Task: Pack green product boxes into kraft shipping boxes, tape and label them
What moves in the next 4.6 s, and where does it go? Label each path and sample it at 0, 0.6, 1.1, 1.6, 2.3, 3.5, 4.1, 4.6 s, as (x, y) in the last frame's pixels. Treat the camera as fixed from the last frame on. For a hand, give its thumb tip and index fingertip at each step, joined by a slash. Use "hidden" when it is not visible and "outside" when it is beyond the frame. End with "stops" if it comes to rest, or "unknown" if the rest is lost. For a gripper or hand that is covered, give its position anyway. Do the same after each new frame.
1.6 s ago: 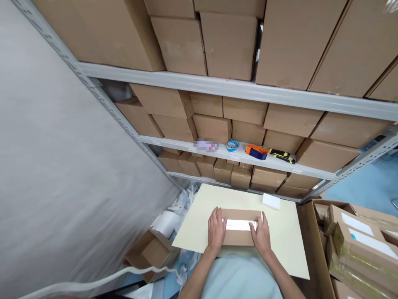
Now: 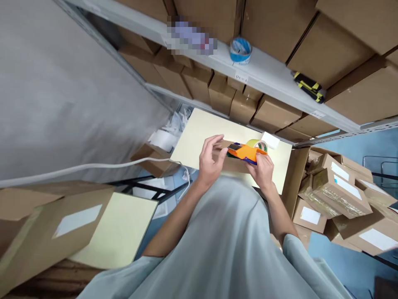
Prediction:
orange and blue tape dispenser: (248, 152) (247, 173) (249, 175) (257, 177) (242, 182) (226, 152) (226, 153) (228, 155)
left hand: (225, 148)/(224, 137) (223, 182)/(227, 176) (227, 182)/(228, 177) (233, 185)/(241, 175) (220, 181)/(222, 180) (199, 150)/(201, 154) (208, 151)/(208, 155) (212, 160)/(212, 152)
right hand: (245, 160)/(249, 161) (244, 183)/(250, 180) (248, 182)/(252, 181) (251, 187)/(258, 183) (242, 190)/(250, 188) (222, 156)/(236, 157) (221, 156)/(234, 158) (225, 159)/(234, 159)

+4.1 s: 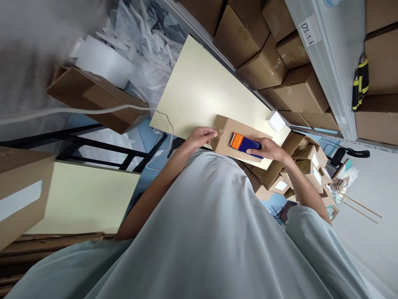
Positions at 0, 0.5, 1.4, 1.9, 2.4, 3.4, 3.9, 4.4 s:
small kraft shipping box: (239, 139) (242, 143) (242, 142) (244, 143) (244, 141) (243, 141) (246, 143) (271, 159)
orange and blue tape dispenser: (247, 145) (247, 146) (293, 163) (292, 163) (291, 164) (286, 160) (275, 153) (309, 143)
left hand: (221, 134)/(217, 135) (227, 148)/(222, 133) (232, 149)/(226, 126) (237, 155)/(229, 127) (235, 156)/(229, 126) (235, 155)/(229, 126) (239, 155)/(229, 127) (296, 158)/(310, 128)
right hand: (245, 152)/(252, 151) (244, 152)/(250, 151) (286, 168)/(283, 166) (285, 166)/(285, 163) (283, 168)/(285, 165) (277, 164)/(278, 161) (270, 156)/(270, 153) (299, 145)/(301, 140)

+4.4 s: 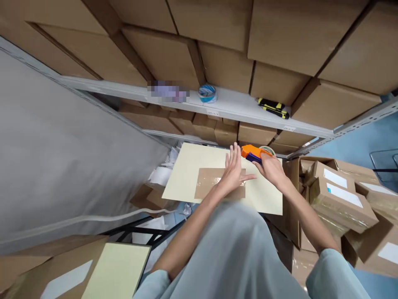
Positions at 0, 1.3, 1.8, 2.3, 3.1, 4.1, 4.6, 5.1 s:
small kraft shipping box: (218, 184) (223, 183) (223, 184) (225, 181) (230, 179) stops
orange and blue tape dispenser: (256, 154) (236, 104) stops
left hand: (256, 174)/(238, 144) (223, 182)/(198, 173) (207, 179)/(206, 178) (197, 169)/(204, 169) (217, 189)/(209, 177) (248, 162)/(249, 155) (249, 162)/(249, 157) (257, 158)/(259, 155)
right hand: (254, 161)/(259, 156) (229, 180)/(245, 167) (242, 177)/(245, 170) (243, 174)/(246, 162) (249, 196)/(250, 188) (262, 163)/(261, 161) (267, 164)/(264, 165) (261, 157)/(258, 158)

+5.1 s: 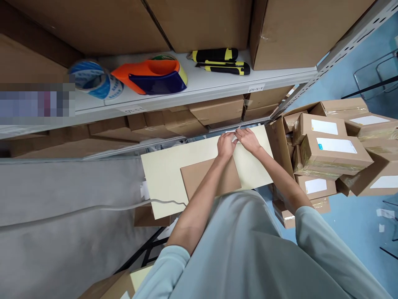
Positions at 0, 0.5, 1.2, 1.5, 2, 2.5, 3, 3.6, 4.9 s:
white label with yellow corner: hidden (224, 133) (219, 137) (221, 137) (222, 139) (225, 140) (224, 141) (215, 154) (219, 208)
left hand: (236, 140)/(237, 134) (221, 137)/(222, 137) (212, 139)/(213, 140) (214, 133)/(215, 134) (213, 138)/(214, 141) (215, 136)/(216, 139) (216, 140)/(216, 144) (204, 156)/(205, 161) (195, 233)/(197, 233)
right hand: (239, 136)/(237, 137) (232, 135)/(230, 129) (230, 145)/(229, 132) (229, 146)/(228, 131) (235, 147)/(231, 134) (236, 146)/(232, 132) (236, 146)/(231, 130) (235, 149)/(232, 129) (229, 204)/(244, 198)

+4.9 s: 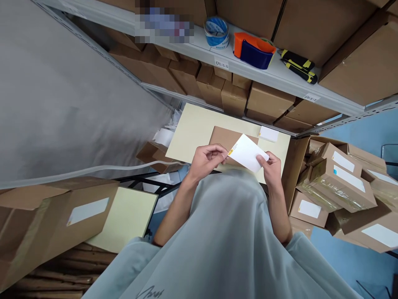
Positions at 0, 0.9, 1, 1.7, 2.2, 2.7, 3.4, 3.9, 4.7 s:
white label with yellow corner: (248, 153) (239, 162) (238, 162) (226, 142) (191, 125) (148, 135) (181, 129) (207, 137) (218, 149)
label backing paper: hidden hidden hidden (194, 138) (117, 133) hidden hidden hidden hidden
left hand: (229, 155)/(226, 158) (237, 162)/(235, 165) (237, 164)/(235, 166) (182, 140)/(180, 145) (104, 121)/(106, 125) unknown
right hand: (257, 155)/(262, 164) (237, 163)/(237, 164) (239, 162)/(239, 166) (242, 148)/(243, 152) (191, 127)/(198, 133) (157, 133)/(164, 141) (183, 132)/(190, 140) (219, 141)/(224, 145) (225, 152)/(229, 156)

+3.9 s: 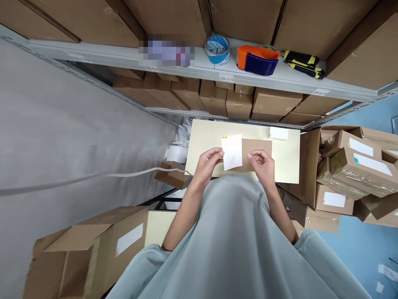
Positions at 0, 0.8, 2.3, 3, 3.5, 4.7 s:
white label with yellow corner: (232, 152) (244, 161) (238, 170) (248, 158) (248, 154) (249, 153)
left hand: (225, 151)/(224, 154) (237, 162)/(237, 164) (241, 169)/(237, 157) (239, 161)/(239, 164) (240, 157)/(241, 160) (245, 151)/(241, 158)
right hand: (247, 155)/(249, 156) (252, 163)/(255, 165) (248, 177)/(245, 176) (255, 157)/(257, 160) (256, 154)/(255, 157) (254, 151)/(255, 156)

